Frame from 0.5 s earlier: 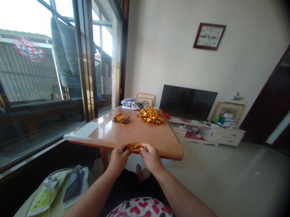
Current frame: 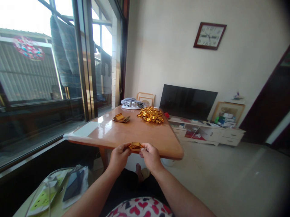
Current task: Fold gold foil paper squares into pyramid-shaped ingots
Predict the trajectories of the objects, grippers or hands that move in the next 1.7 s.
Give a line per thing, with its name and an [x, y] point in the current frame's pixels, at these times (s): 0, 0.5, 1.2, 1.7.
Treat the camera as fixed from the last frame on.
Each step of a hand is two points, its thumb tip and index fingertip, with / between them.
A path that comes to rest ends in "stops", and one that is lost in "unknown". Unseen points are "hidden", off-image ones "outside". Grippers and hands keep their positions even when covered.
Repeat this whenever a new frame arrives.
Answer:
right hand: [142, 149]/[139, 146] [142, 150]/[138, 146] [139, 150]/[134, 149] [141, 147]/[141, 148]

